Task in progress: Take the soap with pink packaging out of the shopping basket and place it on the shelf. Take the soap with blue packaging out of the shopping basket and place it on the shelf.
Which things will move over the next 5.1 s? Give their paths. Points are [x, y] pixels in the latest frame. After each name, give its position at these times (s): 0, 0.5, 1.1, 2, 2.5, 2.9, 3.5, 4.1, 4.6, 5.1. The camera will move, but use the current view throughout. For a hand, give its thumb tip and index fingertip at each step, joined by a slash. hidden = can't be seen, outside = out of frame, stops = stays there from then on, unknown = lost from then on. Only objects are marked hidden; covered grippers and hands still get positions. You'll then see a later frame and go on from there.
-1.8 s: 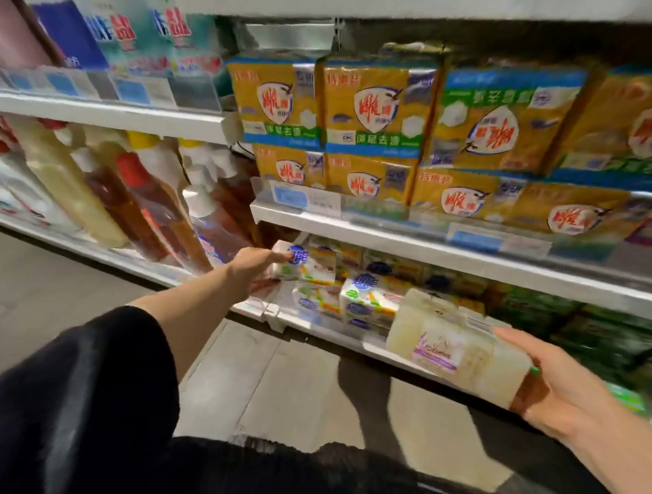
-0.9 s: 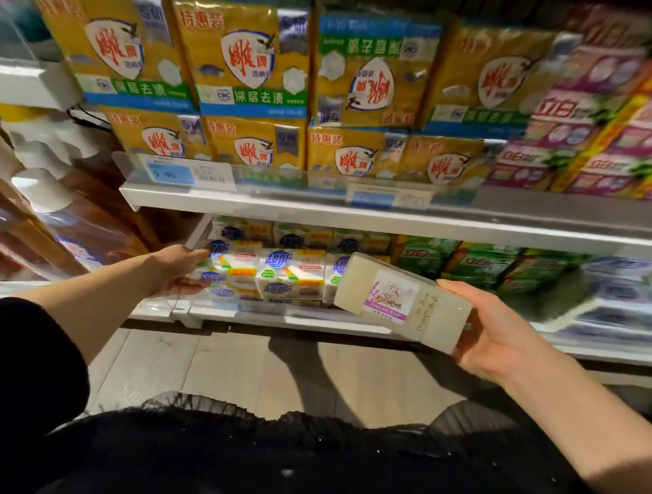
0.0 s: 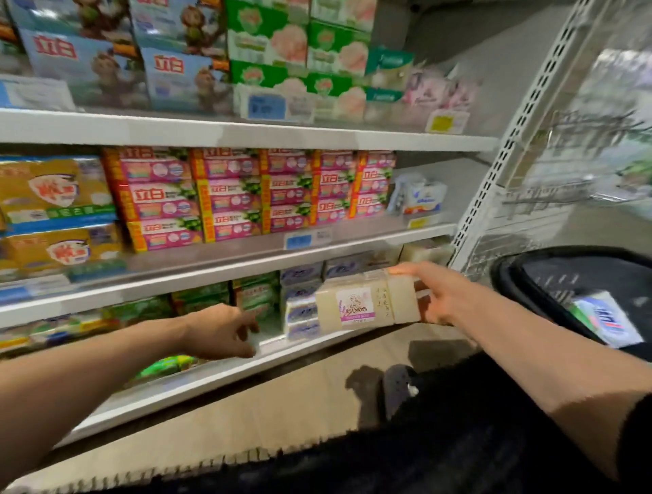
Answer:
cream soap multipack with purple label: [367, 303] [395, 275] [395, 271] [396, 283] [391, 270] [386, 267] [386, 266] [390, 270] stops
left hand: [257, 349]/[258, 329] [322, 317]/[324, 284] [318, 345]/[320, 303] [318, 346]/[319, 298] [318, 346]/[319, 298] [317, 346]/[318, 298] [317, 348]/[318, 299] [339, 322]/[346, 278] [575, 283]/[572, 253] [590, 381]/[595, 358]
right hand: [384, 275]/[386, 277] [410, 276]/[416, 268] [413, 269]/[411, 257] [408, 266]/[408, 269] [401, 274]/[405, 273] [400, 249]/[406, 250] [369, 274]/[411, 253] [395, 276]/[431, 264] [632, 226]/[648, 212] outside

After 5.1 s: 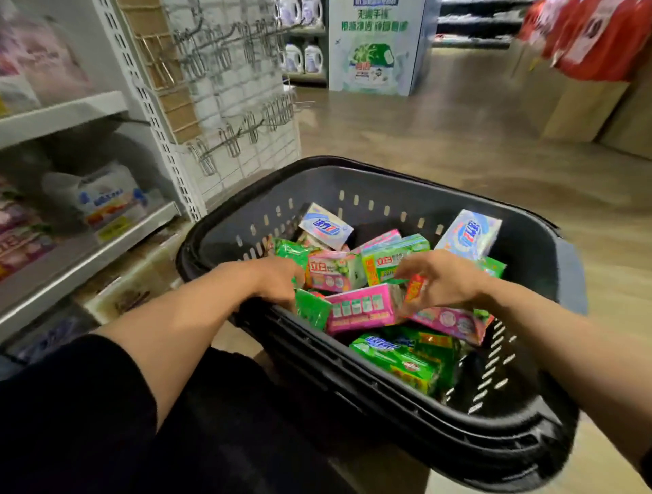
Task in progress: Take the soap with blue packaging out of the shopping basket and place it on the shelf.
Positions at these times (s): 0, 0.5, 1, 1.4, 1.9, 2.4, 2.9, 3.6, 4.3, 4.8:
green Liby soap pack: [311, 309] [311, 314] [312, 312] [317, 246] [162, 199] outside outside outside hidden hidden
pink Liby soap pack: [440, 311] [442, 308] [437, 301] [430, 259] [287, 194] outside [51, 402] outside outside outside
left hand: [296, 315]/[305, 282] [298, 341]/[312, 299] [313, 321]/[295, 307] [323, 270]/[319, 212] [120, 172]/[187, 180] outside outside outside unknown
right hand: [397, 313]/[392, 275] [450, 323]/[428, 288] [442, 310]/[418, 254] [430, 274]/[429, 224] [312, 174]/[293, 178] outside [55, 412]/[20, 387] outside outside outside

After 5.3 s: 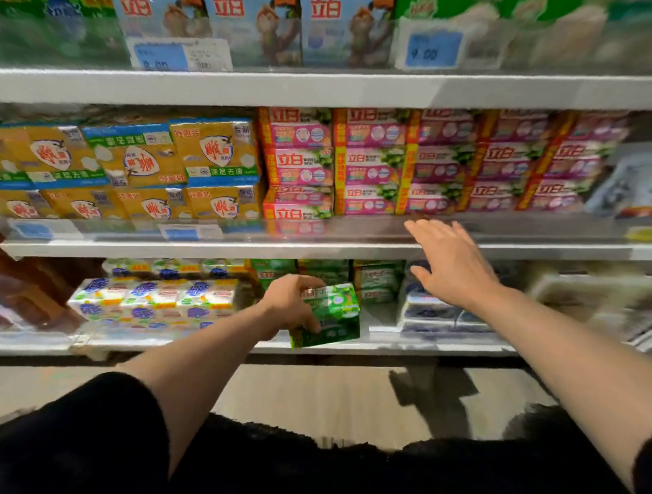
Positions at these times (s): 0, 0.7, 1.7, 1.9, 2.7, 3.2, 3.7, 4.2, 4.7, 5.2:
green Liby soap pack: [326, 315] [378, 311] [376, 317] stops
pink Liby soap pack: outside outside outside outside hidden hidden hidden [596, 263] [368, 270] [355, 295]
blue and white soap pack: outside outside outside outside hidden hidden hidden outside [515, 328] [492, 289]
left hand: [319, 330]/[322, 285] [378, 306]/[367, 286] outside outside outside unknown
right hand: [410, 263]/[407, 215] [429, 273]/[438, 222] outside outside unknown

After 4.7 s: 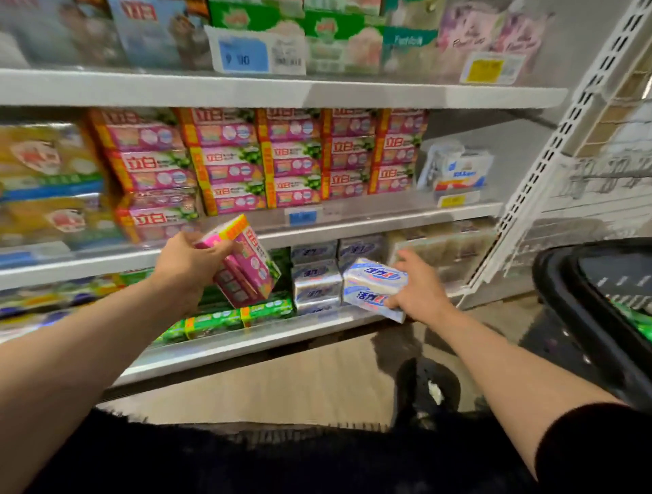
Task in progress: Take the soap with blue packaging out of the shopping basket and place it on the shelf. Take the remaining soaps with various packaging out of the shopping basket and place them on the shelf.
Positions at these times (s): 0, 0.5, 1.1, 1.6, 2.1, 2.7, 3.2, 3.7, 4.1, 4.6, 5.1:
pink Liby soap pack: [240, 262] [235, 287] [263, 285] [264, 293] [250, 315] [249, 175] [234, 194] [240, 206] [237, 208] [228, 209] [228, 209]
blue and white soap pack: [375, 289] [360, 263] [367, 261] stops
left hand: [239, 237]/[225, 242] [236, 273]/[229, 280] [256, 277]/[249, 286] [255, 282]/[253, 287] [235, 310]/[236, 301] [250, 191]/[231, 162] [217, 203]/[198, 171] [229, 220]/[224, 183] [223, 215]/[213, 189] [307, 228]/[303, 175] outside
right hand: [386, 309]/[394, 259] [368, 279]/[373, 244] [376, 263]/[388, 265] [372, 264]/[381, 269] [350, 263]/[358, 262] [321, 207]/[337, 195] [301, 235]/[317, 226] [300, 234]/[316, 221] [300, 234]/[316, 225] [354, 197]/[375, 154] outside

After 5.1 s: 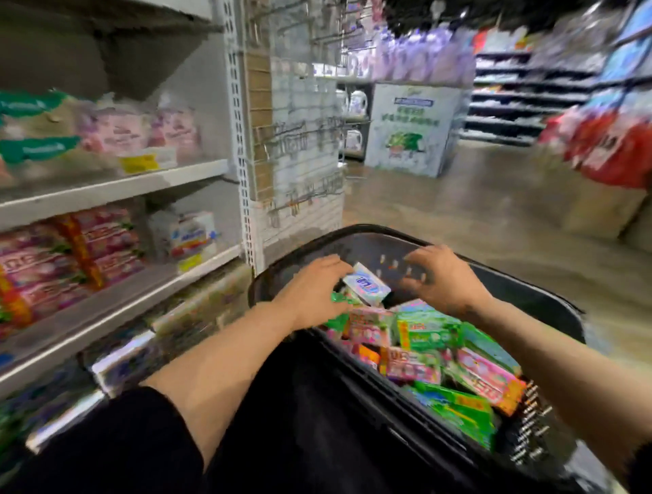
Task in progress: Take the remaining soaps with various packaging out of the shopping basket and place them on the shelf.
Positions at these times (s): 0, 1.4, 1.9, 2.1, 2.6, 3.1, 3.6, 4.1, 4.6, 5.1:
green Liby soap pack: [429, 331] [429, 324] [420, 275] [353, 252] [67, 358] outside outside outside outside outside
green Liby soap pack: [338, 318] [339, 309] [327, 240] [249, 242] outside outside hidden hidden outside outside
left hand: [351, 304]/[352, 266] [332, 321]/[345, 294] [332, 265]/[324, 223] [260, 270]/[245, 222] outside outside unknown
right hand: [402, 283]/[407, 269] [436, 323]/[449, 303] [442, 267]/[433, 273] [373, 239]/[367, 248] [88, 327]/[105, 331] outside outside outside outside outside

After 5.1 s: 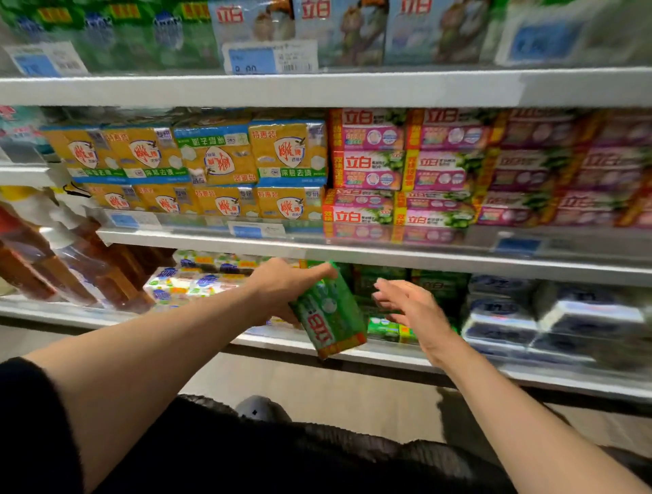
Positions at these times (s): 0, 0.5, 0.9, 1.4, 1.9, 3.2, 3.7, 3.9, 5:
green Liby soap pack: [329, 311] [426, 366] [411, 313] [373, 303] [375, 303] hidden hidden hidden hidden
left hand: [336, 271]/[318, 288] [424, 377]/[441, 293] [312, 335]/[326, 285] [314, 337]/[323, 283] [314, 334]/[328, 288] unknown
right hand: [369, 286]/[369, 290] [406, 324]/[415, 337] [408, 311]/[426, 299] [387, 315]/[378, 287] [392, 320]/[402, 297] unknown

